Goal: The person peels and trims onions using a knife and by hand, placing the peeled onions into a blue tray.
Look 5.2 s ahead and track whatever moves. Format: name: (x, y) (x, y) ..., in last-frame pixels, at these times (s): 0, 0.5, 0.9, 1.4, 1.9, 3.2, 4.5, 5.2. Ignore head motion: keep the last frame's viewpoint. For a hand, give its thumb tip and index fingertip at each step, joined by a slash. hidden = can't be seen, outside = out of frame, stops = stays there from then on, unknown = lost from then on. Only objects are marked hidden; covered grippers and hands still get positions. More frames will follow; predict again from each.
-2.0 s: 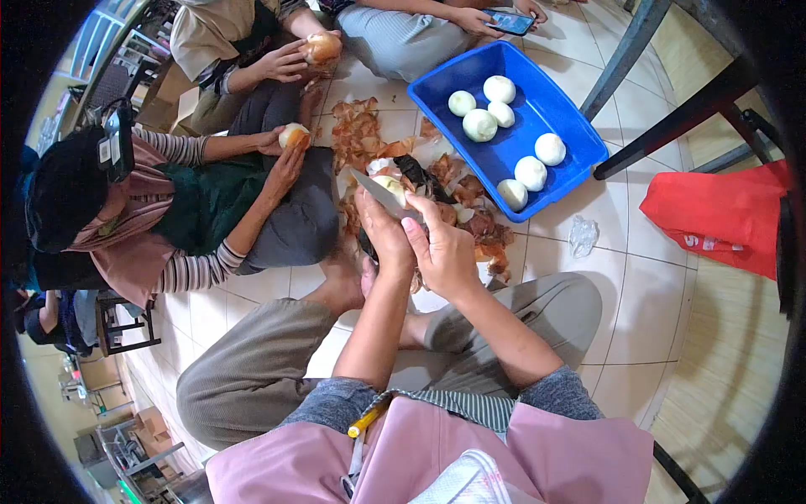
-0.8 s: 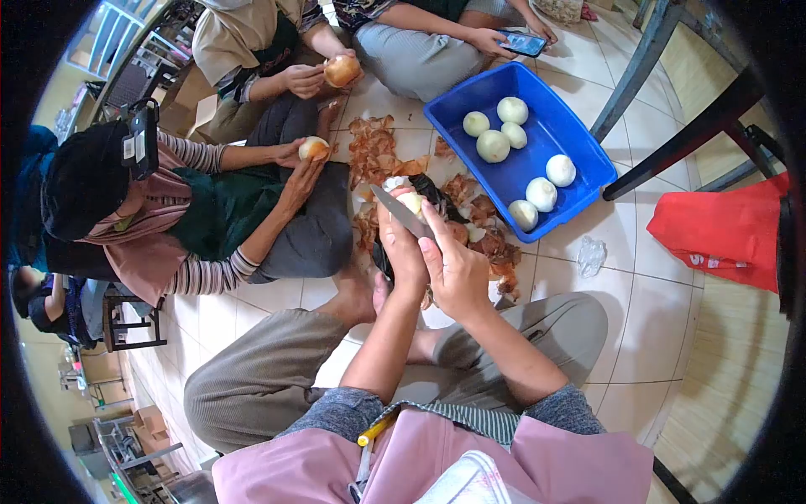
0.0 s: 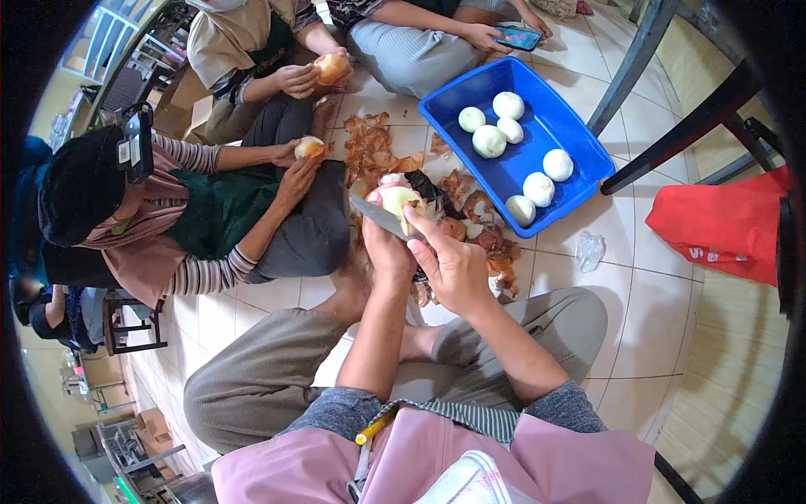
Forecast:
kitchen knife: (394, 226) (394, 225) (406, 221) (405, 222) (407, 224) (395, 223) (435, 208) (423, 205)
peeled white onion: (399, 208) (397, 209) (427, 213) (404, 216) (403, 209) (395, 214) (412, 232) (412, 229)
left hand: (370, 199)/(397, 188) (369, 205)/(390, 187) (384, 189)/(427, 180) (374, 212)/(389, 192) (371, 194)/(403, 182) (368, 202)/(388, 187) (395, 198)/(417, 202) (404, 200)/(419, 204)
right hand: (413, 244)/(412, 207) (415, 244)/(420, 205) (430, 242)/(428, 211) (421, 238)/(428, 200) (420, 238)/(431, 196) (420, 241)/(421, 213) (452, 210)/(438, 219) (440, 216)/(427, 218)

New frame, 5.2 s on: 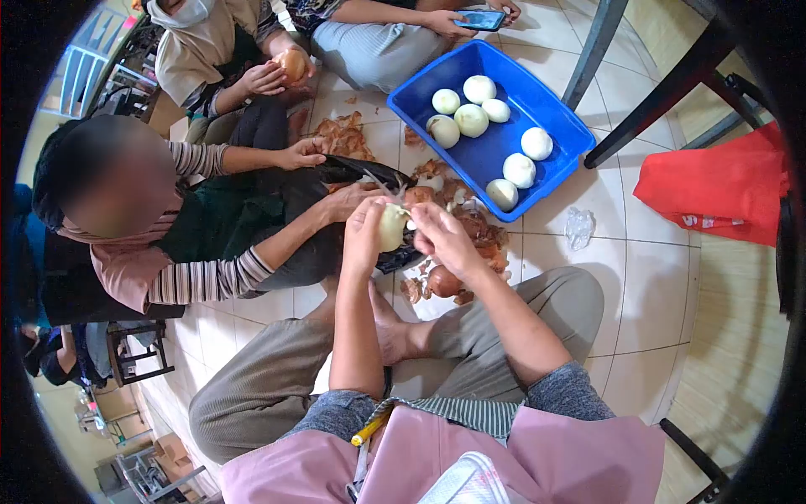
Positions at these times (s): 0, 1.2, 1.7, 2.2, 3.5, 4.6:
kitchen knife: (397, 202) (422, 194) (519, 142) (506, 151) (401, 198) (407, 198)
peeled white onion: (388, 227) (368, 215) (496, 163) (498, 169) (484, 163) (484, 163)
large peeled onion with a brown end: (442, 131) (442, 131) (442, 131) (444, 132) (386, 191) (380, 193)
left hand: (377, 199)/(393, 201) (344, 196)/(364, 190) (488, 151)/(467, 123) (458, 136)/(443, 107) (368, 179)/(378, 162) (390, 199)/(370, 159)
right hand: (415, 211)/(404, 214) (417, 203)/(429, 200) (517, 147)/(495, 157) (495, 175)/(517, 150) (418, 220)/(412, 181) (433, 217)/(419, 183)

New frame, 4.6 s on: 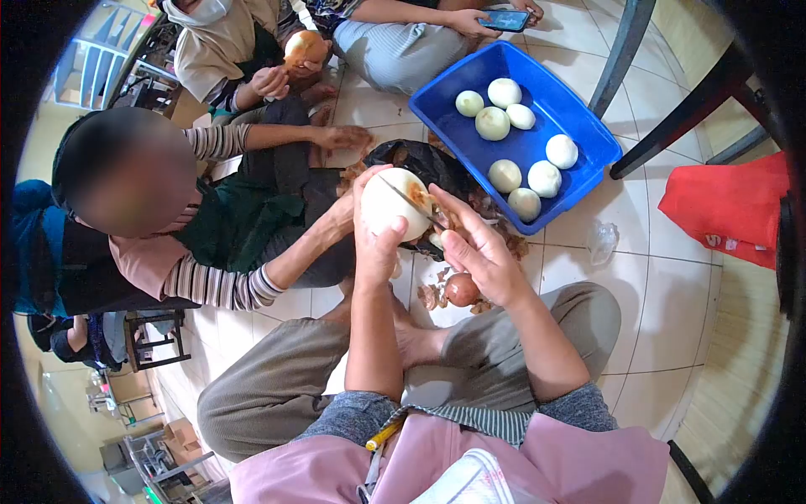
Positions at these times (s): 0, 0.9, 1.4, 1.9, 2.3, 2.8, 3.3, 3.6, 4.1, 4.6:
kitchen knife: (422, 213) (415, 227) (407, 230) (408, 232) (404, 236) (407, 233) (409, 236) (412, 234) (411, 229) (413, 227)
large peeled onion with a brown end: (395, 204) (364, 195) (346, 197) (334, 211) (334, 206) (339, 209) (340, 201) (339, 210) (358, 207) (365, 202)
left hand: (403, 215)/(386, 169) (361, 210)/(349, 165) (337, 215)/(324, 168) (339, 231)/(306, 180) (347, 233)/(303, 175) (343, 235)/(307, 177) (347, 231)/(310, 172) (331, 235)/(322, 166) (338, 220)/(369, 173) (329, 199)/(369, 171)
right hand: (447, 234)/(435, 197) (446, 246)/(445, 200) (434, 250)/(432, 201) (431, 253)/(428, 212) (432, 258)/(426, 225) (427, 254)/(426, 214) (434, 261)/(431, 230) (433, 259)/(433, 216) (436, 255)/(430, 225) (445, 243)/(443, 206)

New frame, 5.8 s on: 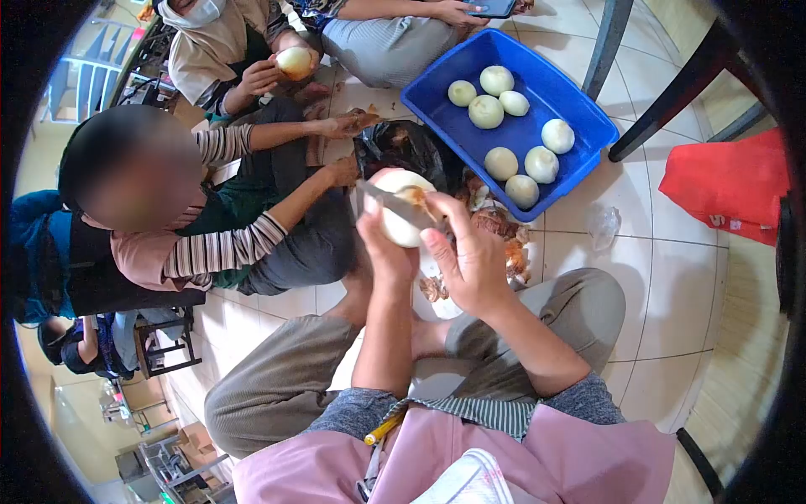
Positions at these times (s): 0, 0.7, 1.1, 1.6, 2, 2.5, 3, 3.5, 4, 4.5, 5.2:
kitchen knife: (408, 212) (408, 207) (408, 212) (398, 217) (419, 196) (413, 204) (402, 213) (412, 200) (430, 186) (437, 169) (506, 186)
large peeled onion with a brown end: (405, 208) (401, 211) (396, 209) (383, 210) (400, 199) (403, 203) (401, 210) (402, 214) (406, 211) (345, 202) (494, 145)
left hand: (363, 206)/(392, 173) (370, 213)/(385, 180) (363, 210)/(383, 176) (352, 215)/(376, 174) (424, 218)/(367, 174) (368, 211)/(400, 174) (382, 218)/(400, 183) (404, 228)/(389, 179) (405, 227)/(398, 175) (330, 204)/(347, 189) (461, 145)/(459, 133)
right hand: (426, 233)/(432, 196) (426, 226)/(427, 190) (425, 230)/(423, 197) (423, 235)/(419, 187) (436, 221)/(431, 184) (438, 221)/(432, 194) (428, 231)/(429, 193) (434, 221)/(428, 187) (456, 201)/(440, 203) (443, 176)/(440, 175) (510, 129)/(490, 139)

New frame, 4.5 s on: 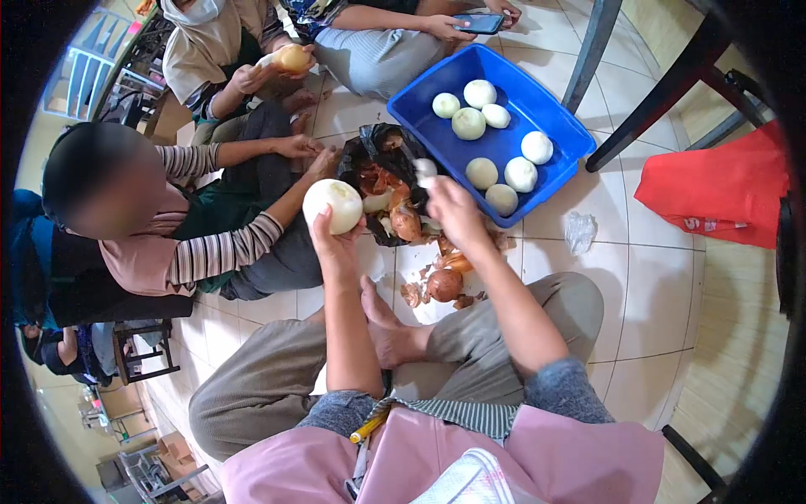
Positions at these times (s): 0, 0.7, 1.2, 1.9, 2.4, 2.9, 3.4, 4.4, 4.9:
kitchen knife: (422, 176) (487, 193) (526, 142) (546, 173) (686, 292) (592, 256) (531, 237) (465, 183) (462, 185)
large peeled onion with a brown end: (332, 207) (476, 155) (501, 143) stops
left hand: (319, 206)/(335, 193) (448, 153)/(444, 142) (403, 217)/(405, 212) (217, 387)/(243, 338) outside/(184, 481) unknown
right hand: (428, 182)/(424, 183) (494, 139)/(473, 148) (510, 149)/(542, 141) (531, 213)/(572, 123) (666, 351)/(722, 257) unknown

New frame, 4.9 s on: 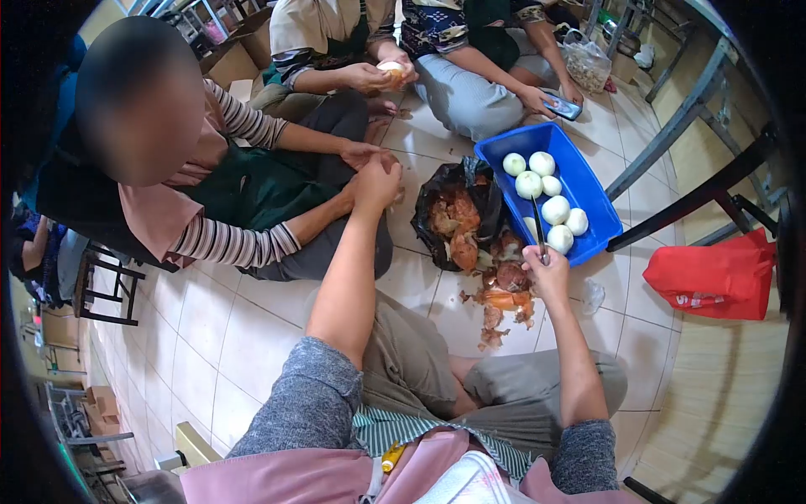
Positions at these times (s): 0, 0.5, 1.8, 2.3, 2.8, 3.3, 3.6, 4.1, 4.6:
kitchen knife: (539, 232) (530, 238) (539, 237) (539, 237) (516, 239) (511, 215) (498, 213) (498, 218) (507, 210)
unpeeled brown onion: hidden hidden (375, 156) (374, 157) (393, 157) (466, 210) (479, 214) (483, 226) (495, 231)
left hand: (396, 162)/(387, 166) (383, 157)/(371, 150) (365, 140)/(353, 137) (394, 160)/(363, 154) (418, 155)/(383, 155) (464, 195)/(476, 196) (496, 226)/(490, 202) (502, 240)/(494, 213) (510, 247)/(503, 214)
right hand: (527, 251)/(526, 253) (523, 256)/(519, 253) (531, 255)/(528, 250) (530, 255)/(526, 249) (508, 255)/(503, 249) (517, 233)/(503, 226) (511, 236)/(506, 218) (510, 247)/(509, 227) (520, 239)/(514, 227)

